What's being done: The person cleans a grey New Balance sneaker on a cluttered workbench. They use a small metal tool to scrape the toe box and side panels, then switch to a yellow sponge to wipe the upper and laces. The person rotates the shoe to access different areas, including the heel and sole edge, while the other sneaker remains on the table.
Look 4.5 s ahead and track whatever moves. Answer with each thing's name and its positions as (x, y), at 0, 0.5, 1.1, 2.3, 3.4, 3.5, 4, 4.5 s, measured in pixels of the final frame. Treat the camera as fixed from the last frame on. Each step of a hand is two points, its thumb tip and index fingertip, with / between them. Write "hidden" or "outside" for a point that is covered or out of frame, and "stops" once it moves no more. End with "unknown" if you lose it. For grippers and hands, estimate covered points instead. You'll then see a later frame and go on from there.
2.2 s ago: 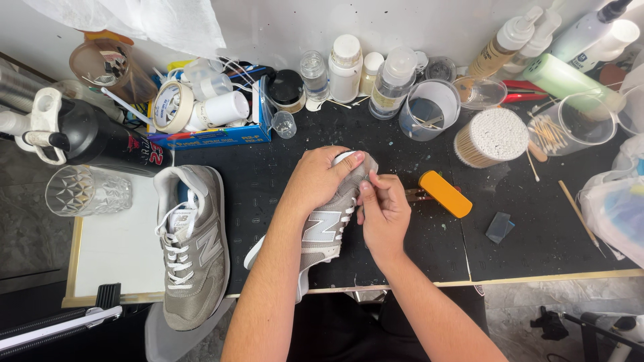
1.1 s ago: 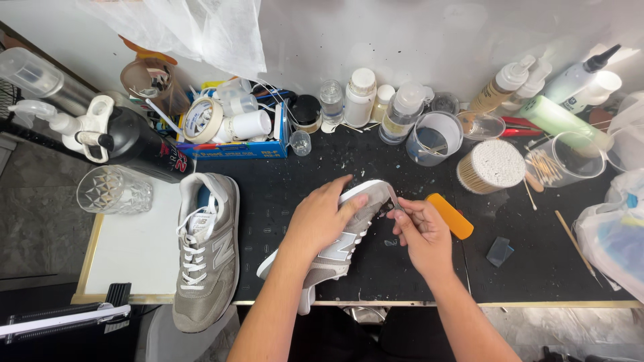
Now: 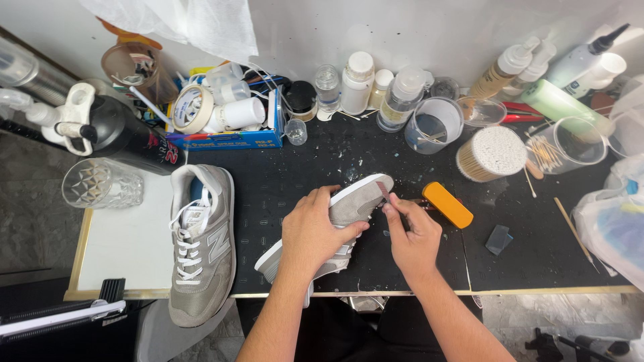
small metal scraping tool: (397, 208) (389, 211) (392, 207) (388, 215) (382, 212) (388, 210) (377, 218) (374, 217)
left hand: (369, 228)/(334, 189) (368, 230)/(334, 191) (367, 229)/(334, 190) (367, 231)/(336, 189) (353, 231)/(332, 186) (351, 231)/(334, 190) (356, 232)/(329, 192) (358, 235)/(330, 193)
right hand: (383, 209)/(387, 203) (378, 213)/(381, 206) (382, 208)/(385, 201) (381, 211)/(384, 204) (380, 216)/(380, 206) (380, 213)/(380, 203) (371, 220)/(369, 209) (373, 221)/(371, 212)

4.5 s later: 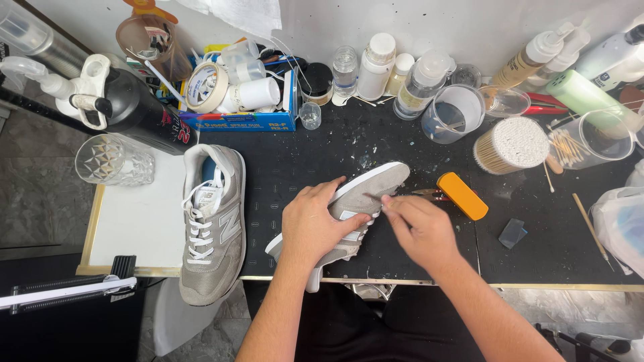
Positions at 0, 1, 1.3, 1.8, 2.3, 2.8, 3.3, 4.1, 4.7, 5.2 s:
small metal scraping tool: (388, 205) (385, 204) (374, 209) (372, 211) (404, 201) (415, 209) (408, 213) (393, 225) stops
left hand: (371, 223)/(343, 179) (360, 226)/(341, 176) (359, 227)/(336, 162) (359, 229)/(331, 155) (351, 201)/(340, 173) (365, 225)/(339, 181) (373, 227)/(344, 191) stops
right hand: (387, 209)/(386, 199) (378, 211)/(376, 202) (374, 216)/(371, 204) (374, 215)/(370, 207) (395, 205)/(394, 193) (407, 212)/(405, 199) (402, 214)/(402, 202) (388, 224)/(388, 213) (386, 226)/(386, 219) (385, 228)/(384, 219)

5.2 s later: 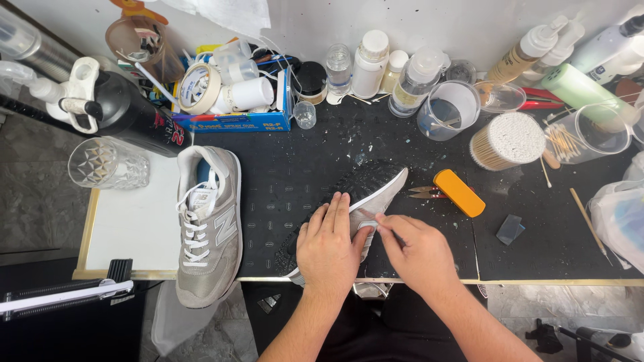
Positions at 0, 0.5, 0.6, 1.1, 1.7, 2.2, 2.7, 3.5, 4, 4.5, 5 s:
grey New Balance sneaker: (347, 223) (343, 225) (341, 223) (342, 224) (342, 224) (347, 228) (341, 226) (353, 202) (368, 191) (350, 188) (346, 176)
small metal scraping tool: (385, 224) (382, 227) (389, 218) (388, 221) (387, 225) (447, 219) (445, 216) (442, 216) (448, 217) (446, 220) (439, 219)
left hand: (369, 227)/(341, 194) (368, 228)/(339, 194) (367, 228)/(340, 194) (369, 230)/(340, 195) (370, 230)/(341, 195) (368, 198)/(345, 169) (406, 165)/(399, 156) (317, 230)/(316, 202) (351, 225)/(335, 219) (327, 212)/(321, 208) (333, 211)/(326, 198)
right hand: (380, 229)/(378, 220) (380, 228)/(380, 219) (384, 224)/(383, 215) (382, 228)/(380, 218) (382, 230)/(379, 219) (443, 208)/(434, 194) (442, 206)/(434, 195) (439, 208)/(432, 197) (446, 210)/(441, 201) (446, 212)/(438, 202) (441, 212)/(432, 200)

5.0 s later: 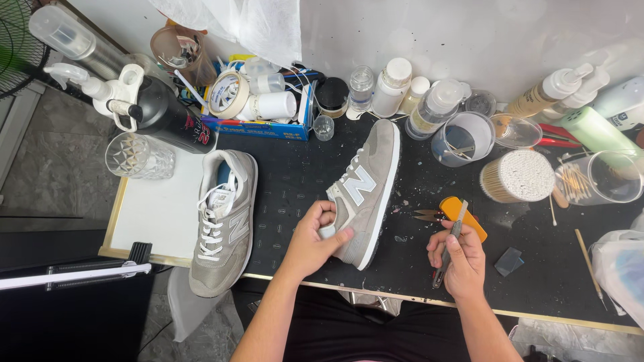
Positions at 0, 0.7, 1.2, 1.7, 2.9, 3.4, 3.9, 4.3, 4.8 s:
grey New Balance sneaker: (363, 193) (387, 216) (387, 221) (351, 203) (351, 197) stops
small metal scraping tool: (450, 244) (470, 257) (461, 251) (441, 198) (393, 215) (388, 216) (394, 212) (390, 216) (392, 211)
left hand: (348, 226)/(341, 212) (418, 287)/(406, 262) (377, 247)/(409, 185) (366, 223)/(339, 182) (362, 232)/(343, 163) stops
right hand: (452, 238)/(445, 224) (456, 249)/(461, 239) (440, 247)/(447, 235) (437, 200)/(430, 185) (385, 218)/(389, 212) stops

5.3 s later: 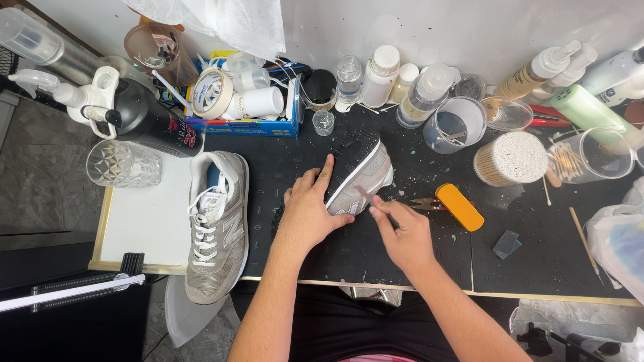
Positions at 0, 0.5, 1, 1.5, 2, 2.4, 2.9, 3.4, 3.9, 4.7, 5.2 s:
small metal scraping tool: (381, 208) (382, 210) (383, 209) (382, 206) (382, 209) (380, 212) (382, 211) (383, 209) (394, 211) stops
right hand: (373, 210)/(376, 206) (375, 212)/(378, 205) (376, 211)/(379, 204) (374, 210)/(377, 204) (373, 213)/(376, 208) (375, 213)/(376, 207) (374, 214)/(377, 208) (375, 213)/(376, 207) (383, 211)/(384, 203) (388, 216)/(390, 209) (386, 214)/(387, 207)

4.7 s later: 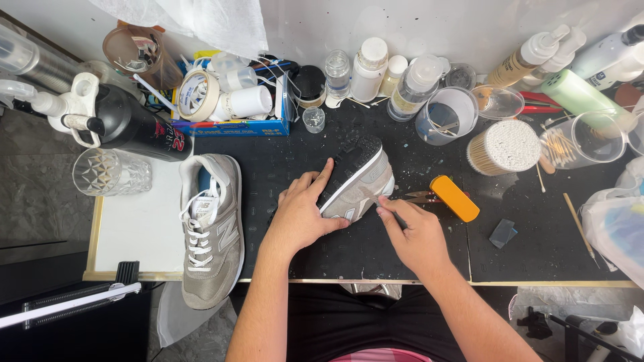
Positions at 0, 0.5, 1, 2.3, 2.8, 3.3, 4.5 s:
grey New Balance sneaker: (337, 193) (338, 193) (338, 193) (342, 196) (345, 203) stops
small metal scraping tool: (385, 205) (384, 204) (381, 207) (390, 198) (398, 196) stops
left hand: (349, 232)/(331, 160) (350, 232)/(331, 160) (349, 233)/(332, 160) (353, 229)/(330, 164) (364, 232)/(327, 175) stops
right hand: (381, 211)/(383, 203) (379, 209)/(380, 202) (376, 210)/(377, 203) (386, 207)/(383, 194) (384, 198)/(379, 186) (378, 201)/(374, 193) (377, 199)/(373, 191)

